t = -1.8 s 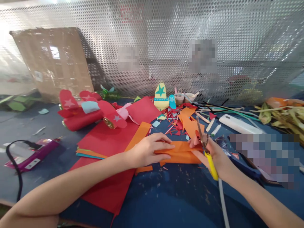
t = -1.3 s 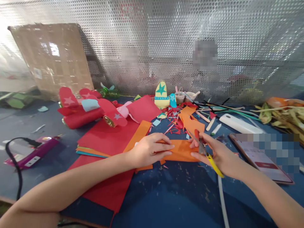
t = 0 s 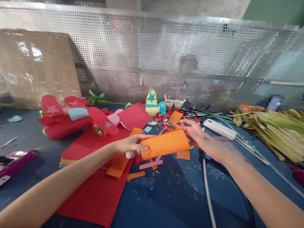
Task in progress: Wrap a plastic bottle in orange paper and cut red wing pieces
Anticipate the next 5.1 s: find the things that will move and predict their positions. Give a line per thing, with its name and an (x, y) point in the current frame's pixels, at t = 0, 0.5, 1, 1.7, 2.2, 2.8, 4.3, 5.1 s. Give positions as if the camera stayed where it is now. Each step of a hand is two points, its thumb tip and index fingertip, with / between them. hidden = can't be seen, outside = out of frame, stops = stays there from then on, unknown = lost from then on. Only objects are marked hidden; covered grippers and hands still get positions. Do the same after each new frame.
plastic bottle wrapped in orange paper: (164, 144) (172, 158) (170, 163) (170, 163) (170, 163) (169, 164) (171, 161) (170, 152)
left hand: (150, 151)/(157, 138) (157, 173)/(164, 145) (160, 180)/(166, 151) (159, 169)/(164, 153) (156, 184)/(166, 152) (157, 163)/(162, 156) (159, 161)/(162, 159) (157, 149)/(156, 148)
right hand: (185, 128)/(179, 123) (179, 163)/(178, 140) (174, 161)/(172, 154) (174, 160)/(173, 155) (175, 160)/(172, 154) (176, 161)/(171, 157) (193, 166)/(177, 160) (181, 147)/(182, 138)

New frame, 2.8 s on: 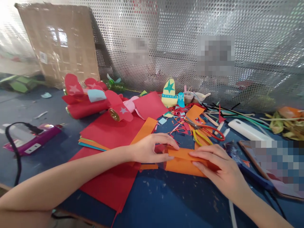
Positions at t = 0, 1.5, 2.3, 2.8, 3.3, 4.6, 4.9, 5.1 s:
plastic bottle wrapped in orange paper: (188, 162) (191, 160) (189, 149) (188, 150) (189, 151) (197, 155) stops
left hand: (174, 159)/(180, 152) (176, 157)/(180, 155) (175, 143)/(172, 142) (175, 148)/(181, 142) (181, 145)/(180, 143) (180, 168)/(194, 151) (182, 171)/(192, 153) (181, 167)/(193, 154)
right hand: (196, 161)/(191, 155) (217, 171)/(199, 161) (203, 145)/(202, 135) (199, 142)/(202, 135) (201, 145)/(206, 132) (209, 148)/(209, 135) (211, 149)/(207, 135) (224, 139)/(208, 132)

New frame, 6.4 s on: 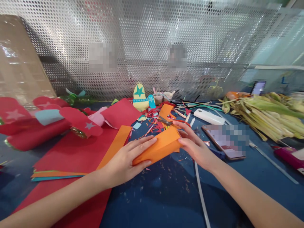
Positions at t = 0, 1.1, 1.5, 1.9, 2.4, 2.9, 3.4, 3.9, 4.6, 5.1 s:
plastic bottle wrapped in orange paper: (159, 146) (164, 148) (162, 153) (161, 153) (159, 153) (160, 150) (153, 141) (153, 141) (155, 142) (155, 143)
blue hot glue gun: (208, 146) (208, 146) (208, 146) (208, 146) (208, 146) (196, 143) (197, 142) (195, 146) (191, 149) (190, 146)
left hand: (148, 159)/(157, 139) (153, 152)/(163, 144) (153, 153)/(165, 149) (153, 159)/(153, 150) (144, 161)/(153, 152) (145, 162)/(152, 151) (142, 150)/(145, 140) (142, 149)/(146, 141) (140, 150)/(147, 144) (141, 151)/(148, 144)
right hand: (177, 139)/(173, 124) (174, 136)/(172, 135) (173, 147)/(170, 143) (174, 150)/(170, 148) (183, 155)/(173, 151) (205, 152)/(204, 143) (207, 150)/(201, 143) (207, 157)/(202, 146) (202, 157)/(198, 148) (201, 154)/(195, 146)

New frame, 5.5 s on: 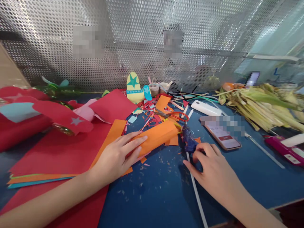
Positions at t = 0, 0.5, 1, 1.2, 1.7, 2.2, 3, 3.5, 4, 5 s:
blue hot glue gun: (190, 140) (192, 141) (198, 151) (198, 150) (198, 148) (198, 148) (199, 146) (200, 146) (216, 151) (174, 170)
left hand: (138, 147)/(146, 139) (138, 147)/(146, 139) (136, 148)/(145, 137) (134, 147)/(145, 136) (134, 147)/(146, 134) (134, 148)/(146, 135) (133, 147)/(144, 137) (137, 147)/(145, 137) (140, 145)/(145, 136) (143, 149)/(146, 133)
right hand: (187, 159)/(196, 163) (196, 159)/(197, 166) (204, 172)/(206, 178) (203, 170)/(205, 177) (200, 166)/(207, 177) (201, 166)/(204, 173) (201, 164)/(205, 172) (213, 156)/(205, 143) (194, 157)/(193, 162) (167, 173)/(170, 173)

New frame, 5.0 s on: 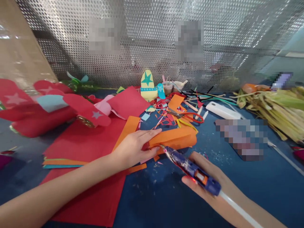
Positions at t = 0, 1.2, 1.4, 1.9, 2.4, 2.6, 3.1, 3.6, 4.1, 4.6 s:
plastic bottle wrapped in orange paper: (172, 140) (161, 147) (163, 147) (171, 140) (169, 144) (167, 145) (172, 138) (172, 142) (172, 142) (169, 144)
blue hot glue gun: (194, 171) (184, 144) (189, 143) (189, 151) (203, 149) (199, 149) (186, 150) (205, 149) (212, 148) (199, 150)
right hand: (184, 173)/(187, 174) (171, 148)/(186, 167) (177, 149)/(186, 166) (179, 160)/(176, 151) (203, 167)/(187, 156) (196, 168)/(183, 157) (176, 159)/(170, 152) (198, 159)/(186, 152) (199, 152)/(193, 153) (189, 157)/(182, 151)

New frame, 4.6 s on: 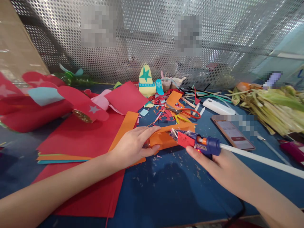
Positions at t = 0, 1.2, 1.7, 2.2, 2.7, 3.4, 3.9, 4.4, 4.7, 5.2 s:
blue hot glue gun: (198, 142) (209, 138) (215, 138) (216, 140) (217, 143) (210, 140) (206, 139) (224, 136) (224, 135) (230, 135)
right hand: (188, 149)/(181, 144) (199, 144)/(188, 139) (210, 150)/(194, 141) unknown

